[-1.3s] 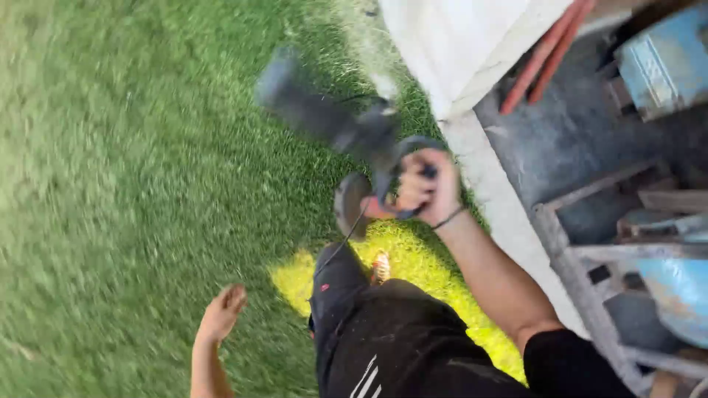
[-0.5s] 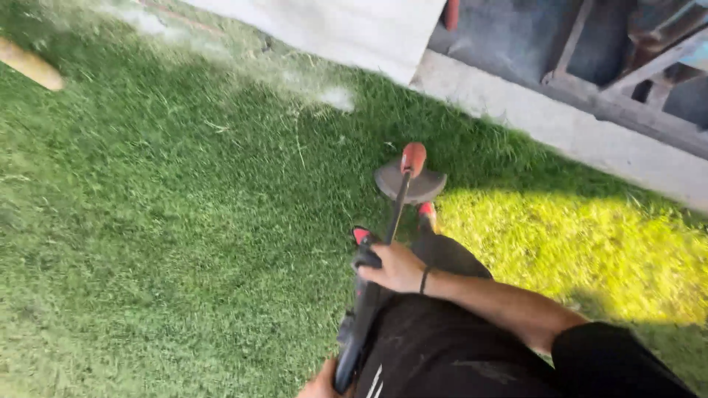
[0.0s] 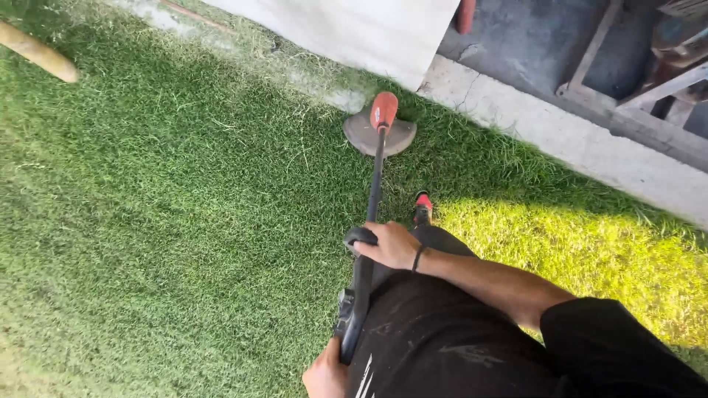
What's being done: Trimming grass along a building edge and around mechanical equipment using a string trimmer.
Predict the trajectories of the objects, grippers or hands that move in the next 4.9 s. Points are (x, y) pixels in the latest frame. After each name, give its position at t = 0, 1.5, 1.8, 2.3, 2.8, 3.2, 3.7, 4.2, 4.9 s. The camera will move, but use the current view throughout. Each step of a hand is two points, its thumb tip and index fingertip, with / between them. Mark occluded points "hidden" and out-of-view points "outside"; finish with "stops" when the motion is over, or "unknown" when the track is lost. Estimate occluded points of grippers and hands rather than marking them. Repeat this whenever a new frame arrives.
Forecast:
string trimmer with orange head: (372, 210) (377, 196) (387, 201) (412, 210) (394, 203) (421, 207) (444, 216) (450, 214) (504, 241)
left hand: (339, 351)/(340, 349) (339, 337)/(335, 330) (343, 339)/(334, 331) (338, 334)/(338, 328) (342, 337)/(343, 331) (348, 331)/(347, 325) (351, 326)/(350, 314) (366, 333)/(363, 329) (420, 352)/(413, 348)
right hand: (354, 243)/(361, 240) (362, 226)/(365, 218) (369, 230)/(376, 226) (388, 233)/(395, 234) (381, 229)/(383, 226) (397, 231)/(403, 230) (417, 230)/(426, 237) (442, 231)/(432, 233) (480, 258)/(474, 268)

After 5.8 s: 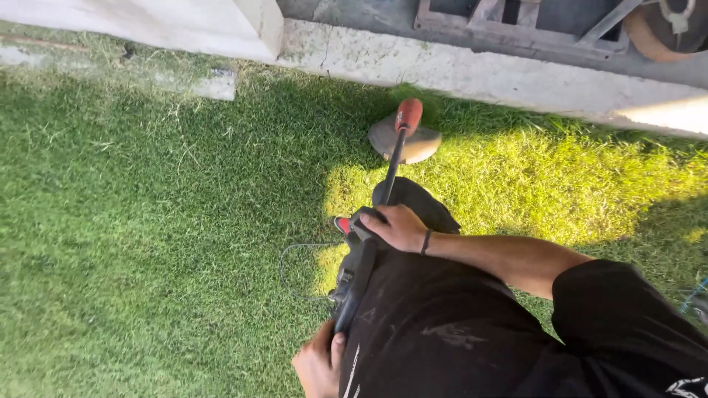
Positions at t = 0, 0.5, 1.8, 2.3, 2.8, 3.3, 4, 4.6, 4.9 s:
string trimmer with orange head: (385, 197) (434, 179) (447, 208) (496, 204) (539, 216) (539, 229) (634, 250) (670, 236) outside
left hand: (339, 338)/(339, 321) (423, 319)/(417, 310) (482, 350)/(473, 349) (484, 339)/(476, 342) (500, 342)/(484, 341) (538, 365)/(527, 361) (602, 378)/(583, 375) (683, 392)/(670, 377) outside
right hand: (363, 218)/(379, 230) (430, 200)/(414, 202) (456, 251)/(459, 258) (490, 236)/(485, 251) (526, 240)/(504, 248) (542, 261)/(515, 261) (622, 269)/(613, 282) outside/(696, 286) outside

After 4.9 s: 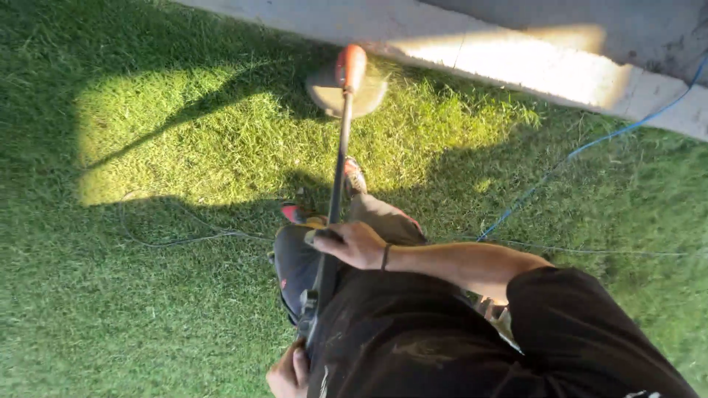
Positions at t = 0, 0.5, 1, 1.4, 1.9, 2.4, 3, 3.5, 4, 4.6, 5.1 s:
string trimmer with orange head: (335, 201) (376, 220) (362, 233) (385, 242) (504, 244) (549, 254) (507, 264) (609, 257) (660, 260) (664, 262) (674, 275)
left hand: (296, 352)/(306, 339) (311, 349)/(318, 335) (335, 359)/(341, 346) (351, 365)/(360, 357) (446, 354)/(440, 351) (488, 364)/(477, 353) (462, 380)/(455, 364) (550, 360)/(528, 351) (631, 376)/(599, 364) (600, 363)/(570, 350) (600, 360)/(583, 351)
right hand: (317, 242)/(324, 250) (347, 246)/(344, 246) (350, 258)/(347, 254) (372, 267)/(376, 270) (486, 256)/(497, 271) (524, 265)/(532, 281) (496, 282)/(501, 291) (581, 265)/(589, 278) (624, 267)/(624, 280) (647, 272)/(625, 278) (651, 287)/(633, 294)

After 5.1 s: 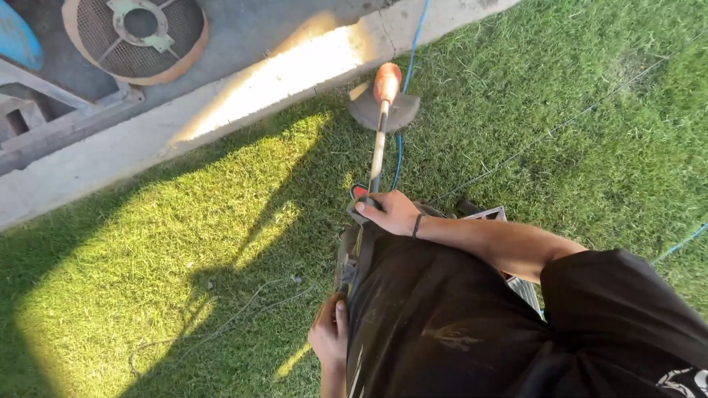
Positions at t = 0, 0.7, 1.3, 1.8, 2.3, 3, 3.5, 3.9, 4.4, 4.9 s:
string trimmer with orange head: (375, 179) (372, 187) (477, 74) (487, 101) (480, 101) (532, 81) (582, 67) (568, 68) (590, 63) outside
left hand: (339, 304)/(347, 301) (354, 340)/(363, 334) (444, 191)/(441, 209) (455, 211)/(445, 235) (480, 222)/(479, 246) (560, 198)/(558, 223) (585, 182)/(577, 209) (566, 183)/(557, 211) (576, 177)/(565, 202) (662, 98)/(647, 122)
right hand: (359, 205)/(373, 216) (357, 236)/(365, 236) (461, 107)/(482, 113) (476, 119)/(489, 135) (471, 124)/(468, 133) (530, 105)/(535, 119) (576, 89)/(572, 107) (560, 89)/(541, 105) (579, 82)/(579, 101) (664, 17)/(665, 38)

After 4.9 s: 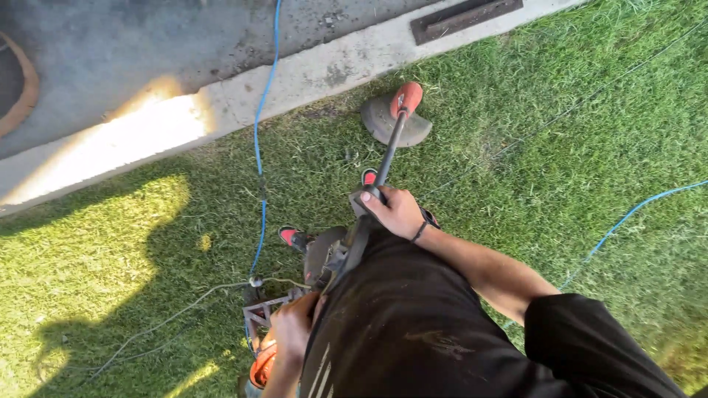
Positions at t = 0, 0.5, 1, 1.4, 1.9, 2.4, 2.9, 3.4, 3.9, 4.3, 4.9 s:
string trimmer with orange head: (382, 178) (409, 163) (442, 154) (491, 128) (551, 112) (576, 95) (641, 62) (618, 88) (636, 108) (700, 68) outside
left hand: (323, 297)/(322, 310) (355, 286)/(356, 295) (372, 273)/(371, 280) (446, 248)/(437, 254) (500, 229)/(485, 245) (526, 206)/(507, 221) (642, 179)/(617, 188) (642, 227)/(612, 236) (632, 233)/(615, 246) (663, 192)/(646, 190) outside
right hand: (365, 196)/(380, 208) (391, 183)/(401, 199) (418, 171)/(435, 187) (475, 145)/(485, 163) (534, 127)/(543, 146) (554, 113)/(568, 132) (638, 79)/(615, 103) (622, 108)/(586, 121) (628, 126)/(620, 143) (693, 83)/(691, 104) outside

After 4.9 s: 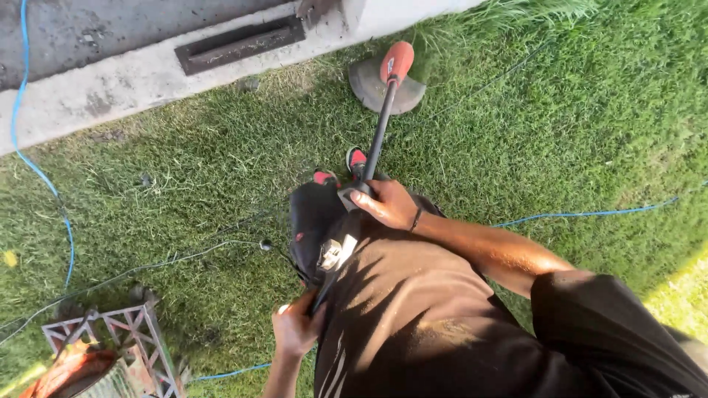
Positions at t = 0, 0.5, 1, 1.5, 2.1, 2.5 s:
string trimmer with orange head: (370, 170) (378, 162) (484, 114) (550, 99) (527, 120) (542, 110)
left hand: (322, 298)/(322, 295) (329, 288)/(326, 288) (415, 235)/(413, 242) (476, 225)/(475, 223) (501, 255)/(491, 257) (514, 228)/(486, 225)
right hand: (354, 194)/(368, 204) (367, 183)/(383, 197) (478, 127)/(492, 144) (551, 109)/(551, 128) (535, 130)/(532, 147) (534, 123)/(529, 138)

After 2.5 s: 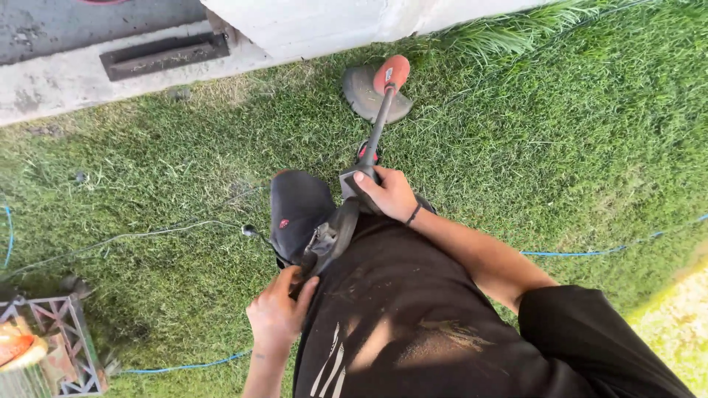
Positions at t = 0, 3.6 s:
right hand: (358, 175)/(368, 187) (560, 264)/(551, 270)

